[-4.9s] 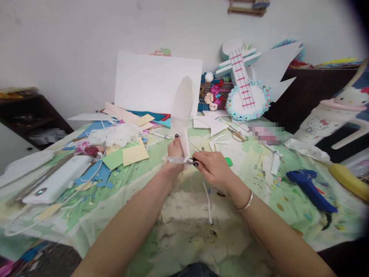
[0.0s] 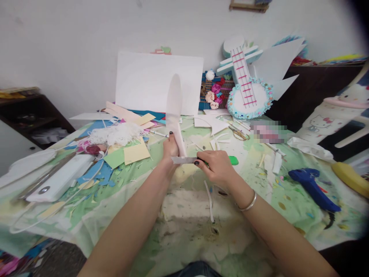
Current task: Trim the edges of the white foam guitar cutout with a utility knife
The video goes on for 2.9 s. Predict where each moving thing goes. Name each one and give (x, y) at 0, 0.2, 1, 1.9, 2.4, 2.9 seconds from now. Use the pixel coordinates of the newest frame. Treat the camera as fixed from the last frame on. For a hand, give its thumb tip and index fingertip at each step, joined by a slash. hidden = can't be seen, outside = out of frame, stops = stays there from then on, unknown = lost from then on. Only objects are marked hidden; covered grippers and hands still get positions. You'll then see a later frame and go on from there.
white foam guitar cutout: hidden (173, 113) hidden (175, 113) (175, 114) (180, 115)

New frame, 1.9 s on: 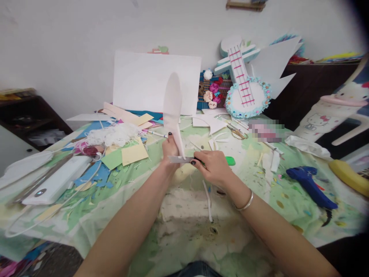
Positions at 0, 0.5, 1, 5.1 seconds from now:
white foam guitar cutout: (172, 113) (173, 113) (178, 115) (193, 118)
green utility knife: (202, 160) (199, 160) (201, 159) (206, 153)
left hand: (171, 130)/(176, 141) (173, 134)/(178, 143) (177, 132)/(179, 143) (185, 136)/(189, 143)
right hand: (192, 161)/(197, 165) (190, 161)/(194, 164) (193, 158)/(198, 162) (196, 158)/(197, 154)

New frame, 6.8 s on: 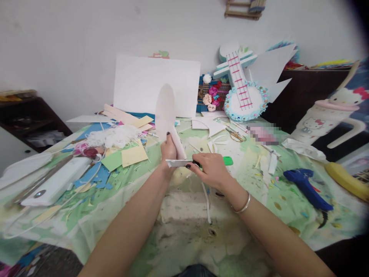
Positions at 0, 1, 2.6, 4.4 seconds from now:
white foam guitar cutout: (166, 121) hidden (175, 117) hidden
green utility knife: (199, 162) (202, 163) (204, 160) (205, 151)
right hand: (186, 163)/(196, 167) (188, 162)/(198, 167) (193, 159)/(200, 163) (202, 148)/(205, 158)

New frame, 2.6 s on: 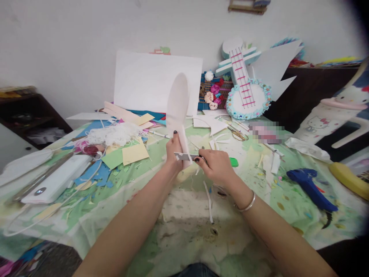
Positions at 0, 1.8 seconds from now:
green utility knife: (206, 159) (208, 149)
right hand: (195, 158)/(202, 162) (205, 146)/(207, 157)

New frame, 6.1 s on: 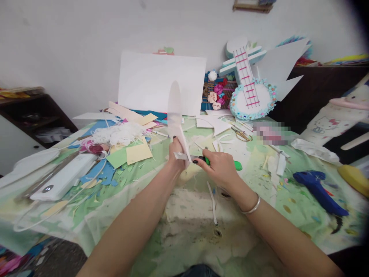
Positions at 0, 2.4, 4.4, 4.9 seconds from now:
white foam guitar cutout: (175, 121) (183, 119) (188, 119) (195, 121)
green utility knife: (208, 161) (210, 159) (215, 156) (213, 156)
left hand: (180, 136)/(181, 142) (185, 136)/(186, 145) (188, 135)/(189, 145) (197, 141)/(195, 148)
right hand: (194, 159)/(205, 162) (200, 156)/(206, 158) (204, 151)/(211, 155) (203, 152)/(209, 155)

